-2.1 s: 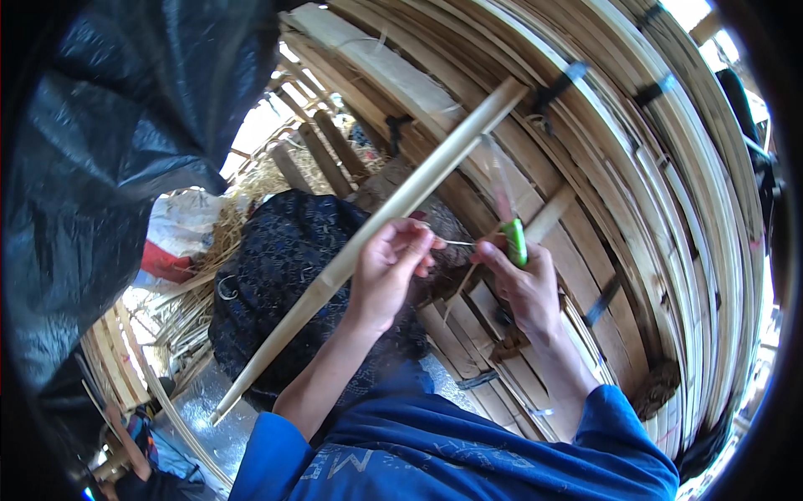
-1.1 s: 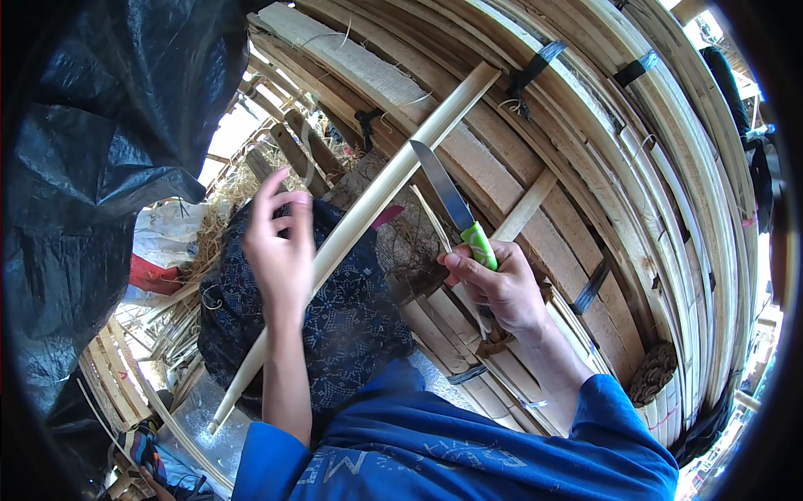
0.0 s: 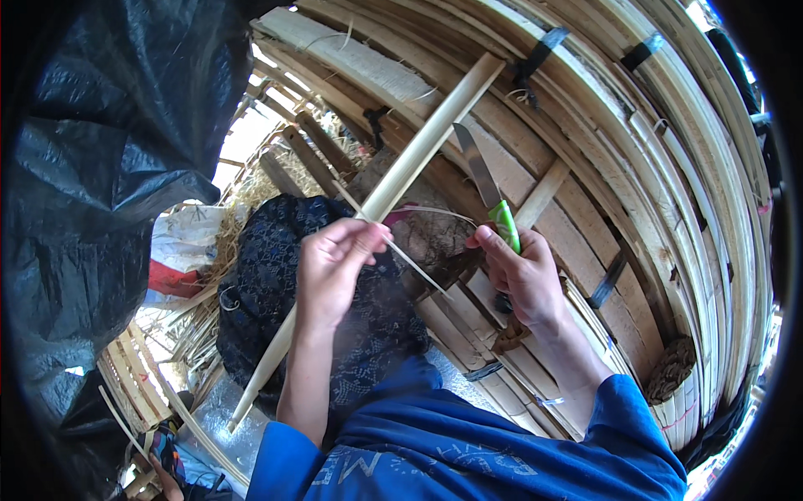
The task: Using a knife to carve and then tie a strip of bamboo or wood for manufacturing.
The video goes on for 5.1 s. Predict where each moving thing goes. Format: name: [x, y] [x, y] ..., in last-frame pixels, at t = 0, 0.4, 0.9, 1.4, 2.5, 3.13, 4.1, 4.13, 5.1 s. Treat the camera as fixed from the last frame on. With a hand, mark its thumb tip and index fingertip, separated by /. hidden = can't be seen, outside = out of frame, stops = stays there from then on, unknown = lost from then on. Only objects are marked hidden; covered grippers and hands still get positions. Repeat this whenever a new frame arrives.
green-handled knife: [496, 207] [504, 209] [517, 203] [454, 217] [257, 347] hidden [333, 192] [331, 189] [329, 284]
long split bamboo slat: [351, 238] [351, 238] [304, 291] [274, 353] [300, 468] [276, 401] [271, 347] [271, 347] [268, 353]
thin bamboo sliver: [389, 242] [186, 188] hidden hidden hidden hidden hidden hidden hidden
thin curved bamboo shaving: [445, 213] [474, 198] [485, 200] hidden hidden hidden hidden hidden hidden
left hand: [375, 227]/[383, 231] [183, 196]/[185, 189] [366, 246]/[357, 228] [321, 317]/[310, 298] [302, 405]/[289, 399] [299, 310]/[283, 304] [301, 338]/[296, 344] stops
right hand: [481, 230]/[474, 244] [494, 223]/[479, 222] [507, 225]/[496, 227] [450, 245]/[454, 242] [262, 366]/[260, 343] [306, 218]/[302, 194] [327, 259]/[339, 259] [328, 255]/[339, 255] [333, 263]/[345, 265]

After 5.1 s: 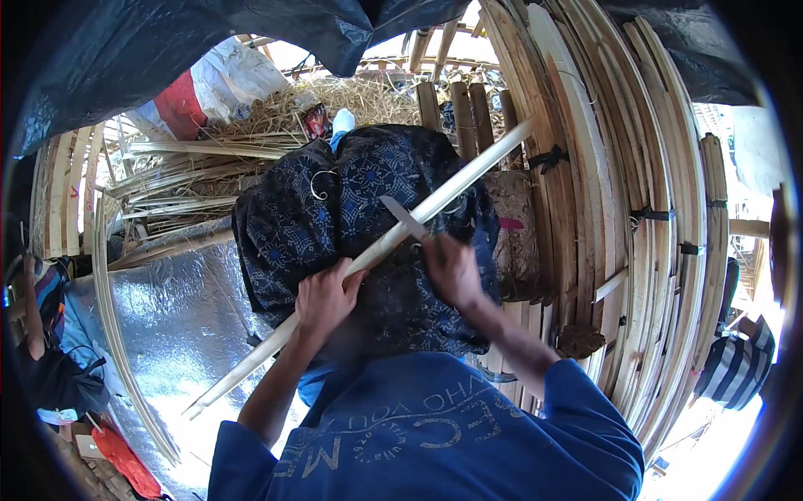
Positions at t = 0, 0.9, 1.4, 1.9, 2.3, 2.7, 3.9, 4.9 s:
green-handled knife: [424, 235] [525, 199] [493, 247] [479, 273] [524, 264] [473, 313] [443, 326] [439, 342]
long split bamboo slat: [349, 272] [367, 250] [417, 221] [421, 281] [432, 286] [429, 327] [419, 321] [425, 325]
left hand: [365, 271]/[348, 272] [368, 258]/[347, 249] [433, 224]/[426, 199] [405, 328]/[399, 319] [412, 329]/[401, 347] [421, 345]/[418, 359] [413, 334]/[417, 335] [417, 334]/[417, 343]
right hand: [448, 222]/[452, 230] [526, 205]/[518, 216] [488, 257]/[485, 264] [476, 285]/[486, 290] [519, 280]/[516, 289] [492, 310]/[488, 313] [446, 337]/[457, 347] [454, 335]/[466, 341]

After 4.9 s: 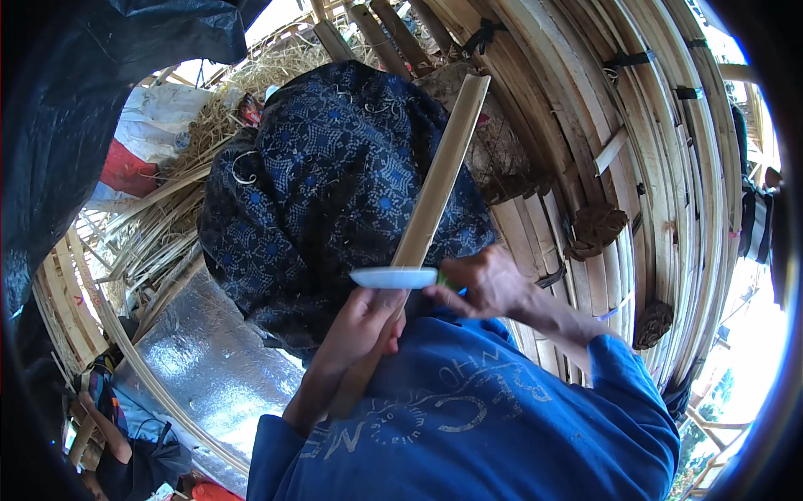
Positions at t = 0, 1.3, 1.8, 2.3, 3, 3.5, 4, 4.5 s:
green-handled knife: [430, 278] [518, 141] [475, 210] [461, 246] [451, 256] [430, 243] [505, 135] [485, 126]
long split bamboo slat: [404, 266] [409, 270] [407, 257] [429, 266] [416, 238] [416, 249] [415, 259] [404, 260]
left hand: [397, 279]/[405, 288] [403, 299]/[407, 301] [401, 292]/[405, 292] [413, 302]/[413, 304] [398, 294]/[410, 283] [404, 292]/[410, 293] [407, 302]/[401, 317] [394, 306]/[386, 322]
right hand: [441, 266]/[463, 265] [498, 172]/[508, 187] [469, 223]/[493, 234] [476, 227]/[495, 232] [455, 271]/[483, 263] [432, 264]/[435, 247] [490, 175]/[507, 190] [469, 180]/[492, 189]

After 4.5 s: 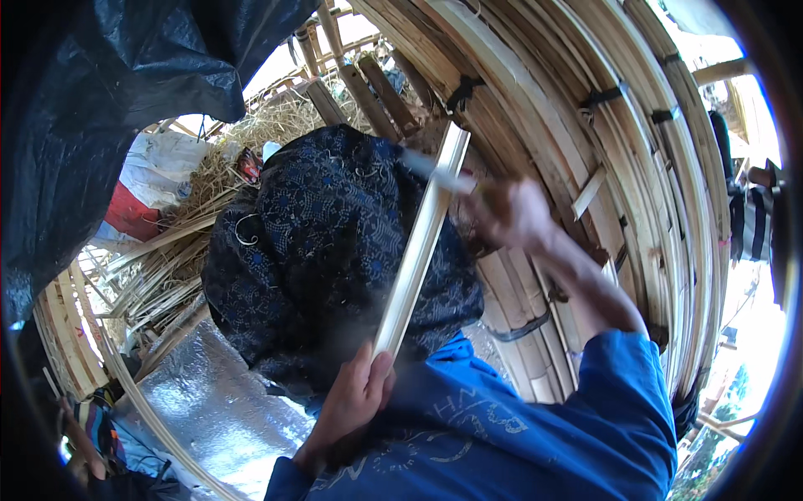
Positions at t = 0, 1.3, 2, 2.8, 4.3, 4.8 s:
green-handled knife: [467, 187] [411, 314] [441, 235] [425, 325] [391, 302] [399, 304]
long split bamboo slat: [397, 316] [384, 304] [379, 321] [379, 318] [375, 241] [375, 241]
left hand: [389, 357]/[382, 372] [373, 343]/[389, 341] [373, 354]/[385, 358] [373, 342]/[387, 344] [372, 268]/[370, 259] [387, 274]/[385, 270]
right hand: [453, 239]/[476, 245] [426, 316]/[441, 312] [449, 249]/[464, 260] [428, 339]/[454, 342] [392, 329]/[388, 339] [401, 331]/[396, 340]

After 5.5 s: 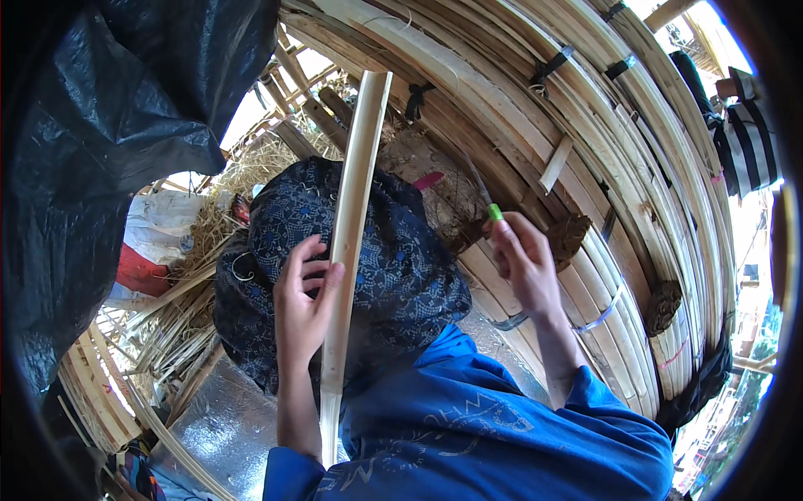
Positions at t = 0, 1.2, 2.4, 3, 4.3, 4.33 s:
green-handled knife: [491, 204] [575, 177] [561, 185] [581, 186] [517, 75] [517, 73]
long split bamboo slat: [340, 294] [348, 249] [473, 205] [473, 205] [424, 230] [425, 229]
left hand: [339, 264]/[317, 237] [365, 225]/[359, 229] [521, 85]/[506, 76] [478, 175]/[457, 162] [434, 243]/[415, 217] [435, 244]/[415, 217]
right hand: [497, 223]/[485, 233] [577, 184]/[581, 192] [564, 200]/[568, 201] [583, 193]/[583, 198] [520, 70]/[526, 87] [520, 69]/[525, 86]

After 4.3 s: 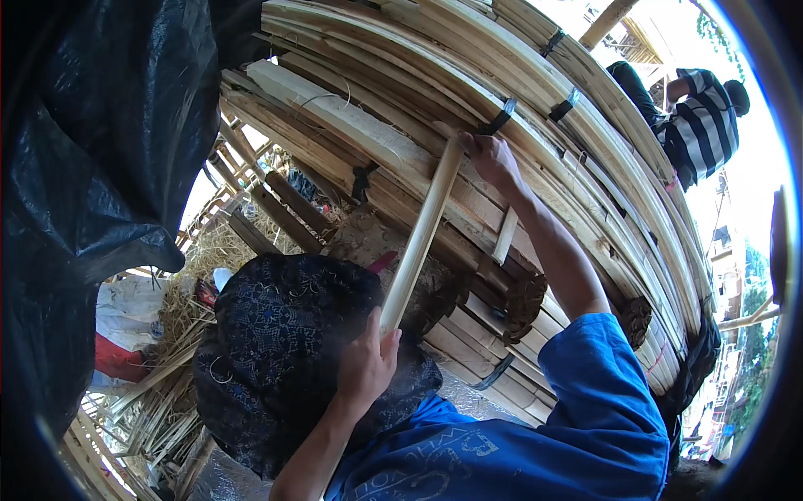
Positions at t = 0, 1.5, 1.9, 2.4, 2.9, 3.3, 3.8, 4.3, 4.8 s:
green-handled knife: [460, 137] [474, 165] [466, 149] [457, 145] [449, 142] [446, 142] [444, 141] [450, 144] [454, 138]
long split bamboo slat: [388, 323] [389, 322] [389, 320] [388, 323] [390, 318] [391, 316] [389, 318] [382, 336] [370, 366]
left hand: [399, 332]/[377, 308] [398, 328]/[377, 312] [397, 332]/[376, 312] [396, 332]/[373, 313] [395, 336]/[372, 315] [397, 338]/[372, 317] [395, 330]/[373, 313] [383, 370]/[363, 350] [371, 402]/[349, 397]
right hand: [463, 133]/[470, 147] [471, 158]/[476, 178] [467, 143]/[476, 163] [453, 143]/[462, 133] [456, 142]/[452, 132] [456, 151]/[446, 137] [453, 150]/[445, 133] [452, 144]/[469, 142] [455, 142]/[461, 143]

